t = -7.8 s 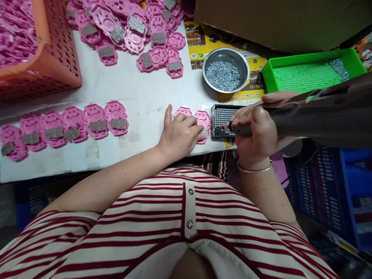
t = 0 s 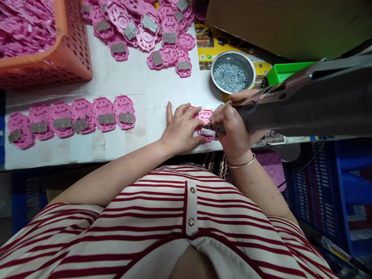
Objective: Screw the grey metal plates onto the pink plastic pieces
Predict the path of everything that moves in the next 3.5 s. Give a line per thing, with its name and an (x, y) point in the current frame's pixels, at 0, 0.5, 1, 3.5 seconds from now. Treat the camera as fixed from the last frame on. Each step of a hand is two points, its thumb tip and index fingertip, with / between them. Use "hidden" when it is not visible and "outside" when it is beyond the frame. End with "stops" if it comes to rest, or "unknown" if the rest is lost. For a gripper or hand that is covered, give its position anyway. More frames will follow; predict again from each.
pink plastic piece with grey plate: (206, 125) (206, 125) (207, 125) (200, 103)
left hand: (207, 138)/(204, 127) (205, 134)/(207, 124) (207, 141)/(209, 127) (205, 138)/(201, 134)

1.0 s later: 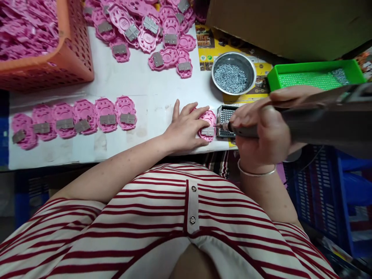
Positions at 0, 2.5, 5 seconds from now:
pink plastic piece with grey plate: (208, 126) (201, 104) (201, 104)
left hand: (207, 142)/(209, 128) (206, 139)/(201, 134) (206, 139)/(207, 132)
right hand: (251, 103)/(257, 99) (264, 114)/(268, 103) unknown

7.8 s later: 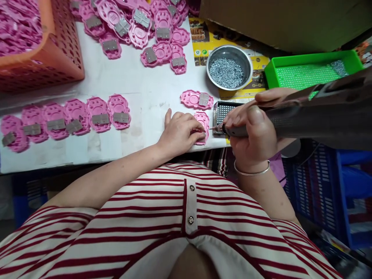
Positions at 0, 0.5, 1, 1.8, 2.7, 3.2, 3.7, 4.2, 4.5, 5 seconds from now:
dark grey electric screwdriver: hidden (306, 126) (346, 142) (324, 139) (330, 140) (346, 144) (364, 149) (367, 152) (360, 151) (344, 143)
left hand: (204, 134)/(203, 132) (203, 135)/(201, 125) (211, 138)/(208, 139) (197, 139)/(200, 137) (202, 130)/(202, 134) (202, 124)/(203, 125) (219, 121)/(218, 128) (219, 122)/(220, 130) (213, 119)/(213, 123) (205, 127)/(206, 131)

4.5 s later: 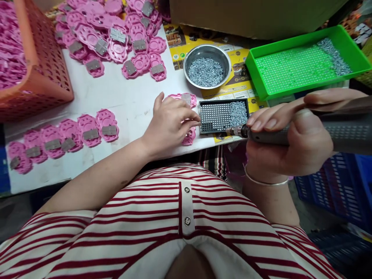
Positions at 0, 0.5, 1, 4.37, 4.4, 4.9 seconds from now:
dark grey electric screwdriver: (325, 132) (305, 126) (303, 123) (266, 98) (270, 101) (270, 125)
left hand: (195, 119)/(197, 122) (192, 127)/(194, 131) (207, 131)/(208, 121) (189, 133)/(191, 136) stops
right hand: (293, 106)/(310, 96) (273, 106)/(284, 96) (277, 105)/(266, 121) (208, 105)/(216, 86) (208, 105)/(216, 86) (215, 115)/(221, 110)

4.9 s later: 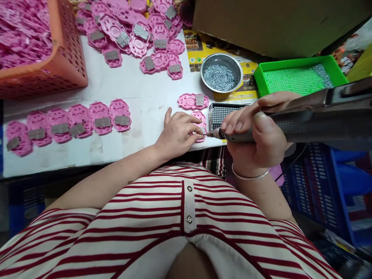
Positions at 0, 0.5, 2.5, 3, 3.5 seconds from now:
dark grey electric screwdriver: (302, 124) (300, 127) hidden (308, 111) (300, 115)
right hand: (255, 113)/(254, 111) (253, 116)/(247, 120) unknown

